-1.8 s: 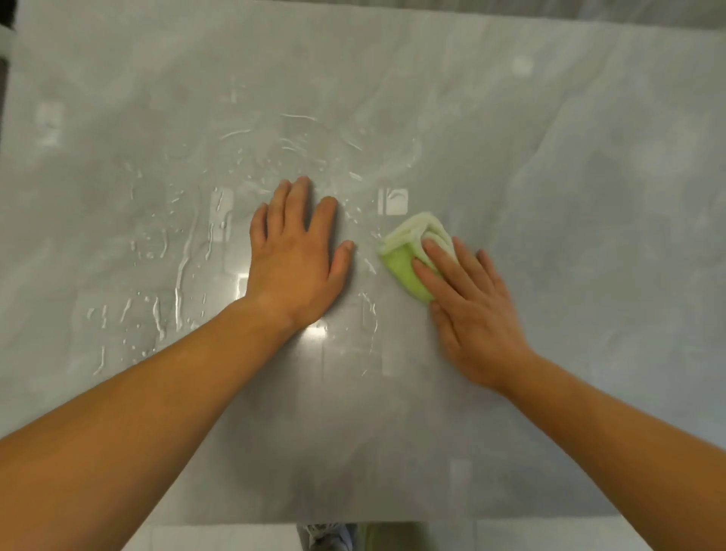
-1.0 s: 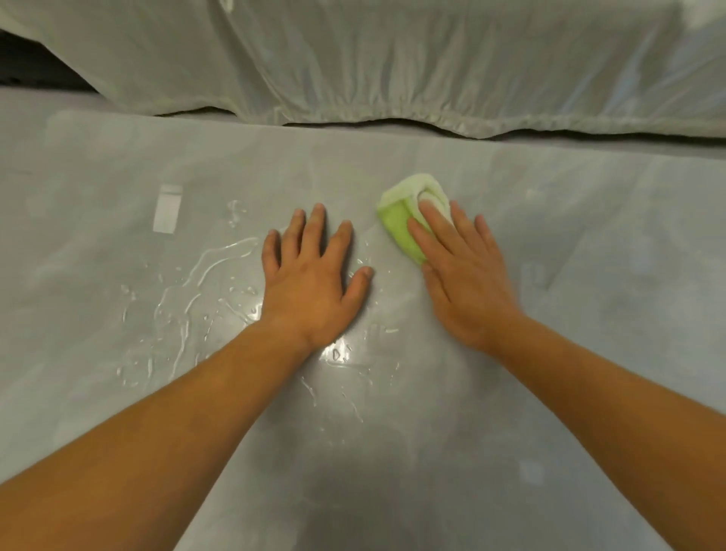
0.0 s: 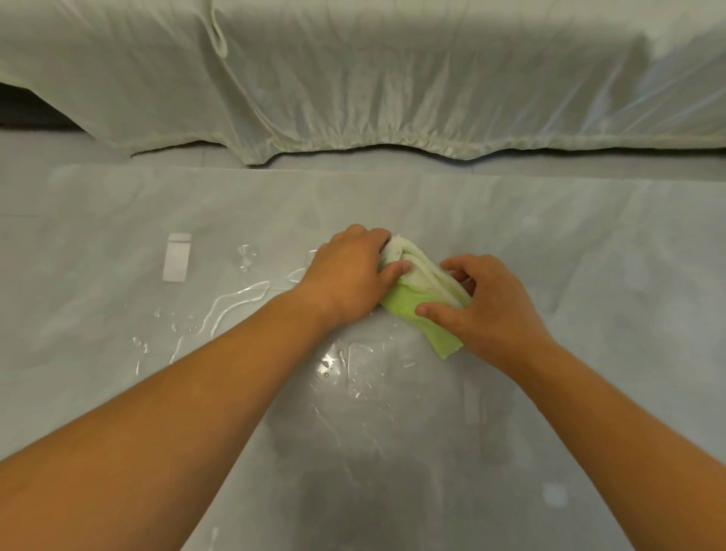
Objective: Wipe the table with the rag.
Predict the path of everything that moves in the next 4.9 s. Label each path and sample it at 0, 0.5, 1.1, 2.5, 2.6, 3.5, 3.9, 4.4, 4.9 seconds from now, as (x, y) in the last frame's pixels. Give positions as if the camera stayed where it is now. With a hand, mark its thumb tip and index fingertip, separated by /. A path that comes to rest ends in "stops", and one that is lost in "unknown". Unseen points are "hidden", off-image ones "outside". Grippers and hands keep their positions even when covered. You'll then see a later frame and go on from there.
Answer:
green and white rag: (422, 293) (423, 262) (383, 220) (371, 292) (347, 332) (350, 500) (359, 493) outside outside
left hand: (407, 261)/(391, 252) (406, 232)/(407, 211) (314, 275)/(306, 247) (284, 442)/(273, 388) (281, 453)/(270, 397) outside/(265, 535) outside outside outside/(207, 516)
right hand: (418, 308)/(439, 265) (425, 275)/(448, 260) (393, 261)/(380, 222) (374, 330)/(366, 286) (357, 376)/(343, 329) outside/(347, 498) (355, 542)/(352, 486) outside outside

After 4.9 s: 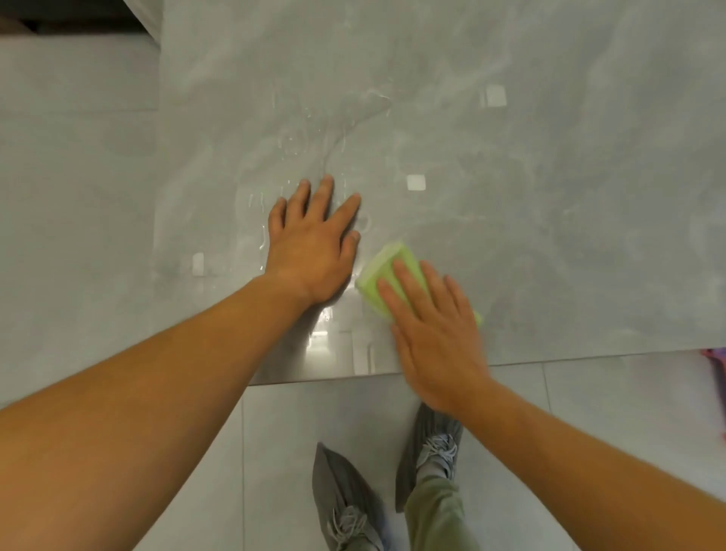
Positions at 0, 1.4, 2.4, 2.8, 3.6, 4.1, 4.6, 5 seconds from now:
green and white rag: (392, 277) (384, 73) outside (339, 8) (369, 80) (348, 85) (360, 143) (345, 216)
left hand: (355, 228)/(354, 192) (335, 35)/(319, 6) (329, 13)/outside (324, 13)/outside (299, 30)/(287, 21) (300, 116)/(280, 99) (301, 158)/(279, 133) (284, 205)/(268, 175)
right hand: (399, 322)/(388, 278) (405, 108)/(384, 76) (370, 4)/outside (369, 30)/(339, 7) (390, 110)/(365, 80) (375, 115)/(346, 86) (391, 173)/(358, 142) (371, 251)/(341, 212)

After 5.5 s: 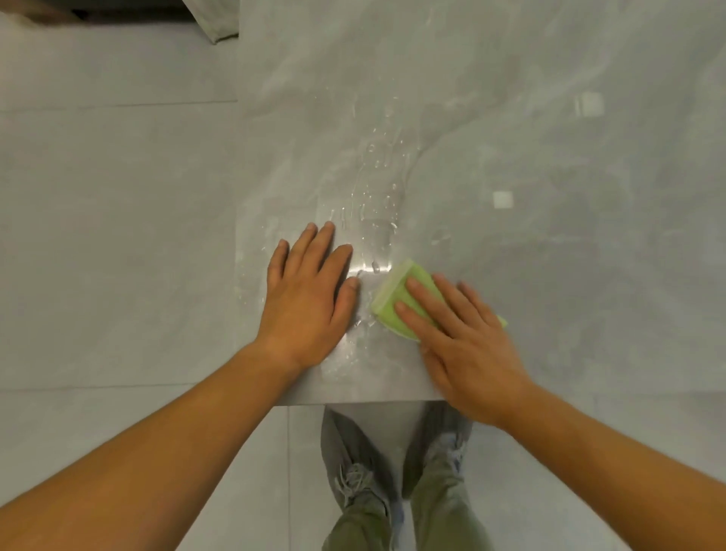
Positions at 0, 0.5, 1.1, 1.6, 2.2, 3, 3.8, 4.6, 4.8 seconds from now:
green and white rag: (404, 300) (384, 333) (355, 329) (395, 235) (410, 157) (367, 4) outside (376, 33) (370, 48)
left hand: (352, 274)/(347, 246) (346, 282)/(346, 247) (339, 277)/(348, 246) (346, 279)/(346, 247) (338, 170)/(326, 138) (337, 61)/(318, 35) (311, 67)/(291, 45) (316, 94)/(307, 78) (318, 128)/(307, 100)
right hand: (425, 343)/(403, 301) (413, 364)/(382, 333) (386, 364)/(350, 332) (414, 276)/(395, 237) (429, 194)/(410, 160) (389, 34)/(366, 16) (293, 2)/outside (399, 62)/(376, 37) (384, 81)/(368, 52)

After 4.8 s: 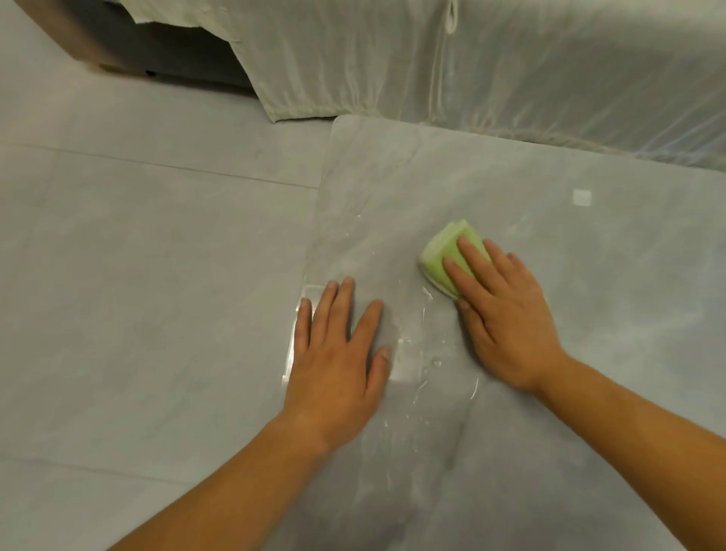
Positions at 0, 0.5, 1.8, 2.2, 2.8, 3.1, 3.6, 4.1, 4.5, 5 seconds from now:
green and white rag: (453, 257) (348, 220) (469, 368) (428, 417) (331, 257) (319, 333) (424, 312) (494, 412) (417, 536) (337, 499)
left hand: (384, 344)/(375, 298) (382, 346)/(374, 294) (378, 440)/(374, 375) (369, 465)/(358, 397) (355, 485)/(348, 421) (359, 495)/(348, 427) (365, 500)/(354, 433) (369, 543)/(356, 464) outside/(329, 506) outside/(316, 545)
right hand: (463, 296)/(449, 258) (372, 252)/(346, 222) (480, 415)/(466, 368) (437, 466)/(421, 416) (349, 296)/(327, 254) (359, 359)/(321, 332) (447, 353)/(424, 310) (500, 462)/(490, 405) outside/(409, 532) (370, 544)/(338, 499)

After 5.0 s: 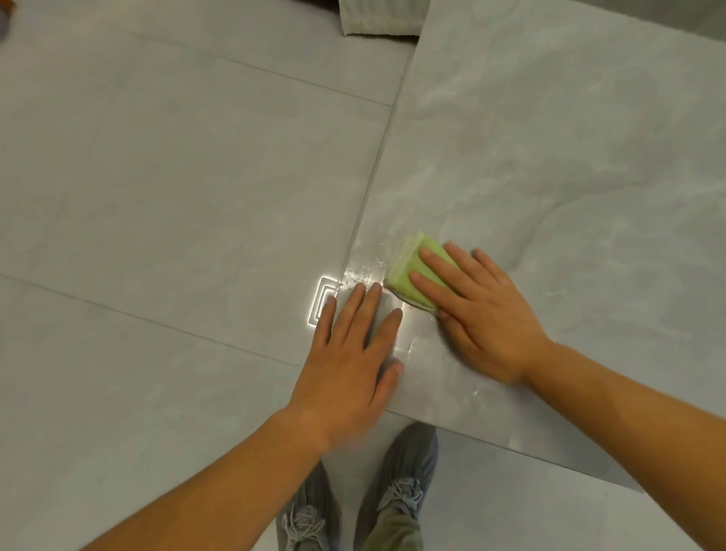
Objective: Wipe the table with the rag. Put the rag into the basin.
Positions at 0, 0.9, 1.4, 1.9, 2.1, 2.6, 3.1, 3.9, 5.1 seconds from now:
green and white rag: (416, 270) (474, 302) (410, 276) (471, 345) (441, 359) (587, 373) (601, 400) outside outside
left hand: (397, 357)/(393, 306) (380, 364)/(348, 307) (364, 380)/(334, 319) (374, 373)/(338, 320) (393, 371)/(359, 321) (464, 382)/(443, 331) (603, 365)/(582, 321) outside outside
right hand: (441, 308)/(417, 270) (488, 346)/(472, 303) (410, 316)/(406, 274) (478, 392)/(464, 347) (443, 406)/(434, 359) (580, 408)/(588, 359) (611, 409)/(627, 392) outside outside

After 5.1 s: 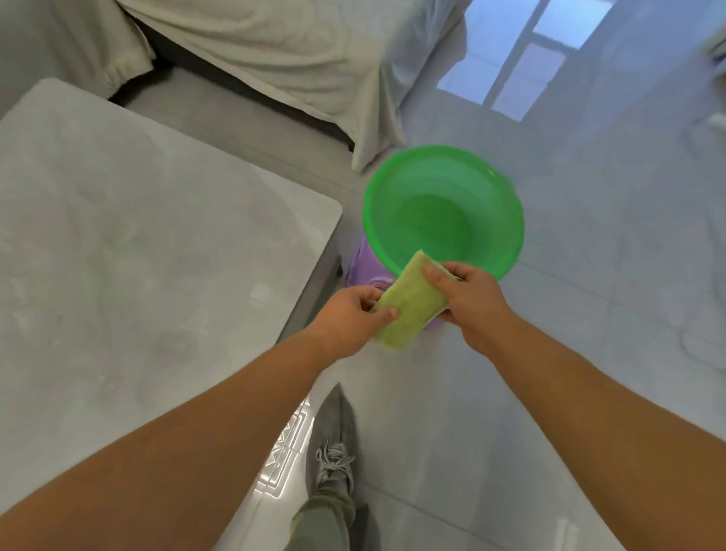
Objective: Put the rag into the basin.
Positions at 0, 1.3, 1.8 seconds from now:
green and white rag: (412, 300) (418, 283) (418, 285)
left hand: (402, 315)/(394, 311) (412, 292)/(416, 261) (415, 292)/(417, 263)
right hand: (423, 264)/(427, 270) (420, 297)/(429, 273) (421, 297)/(427, 273)

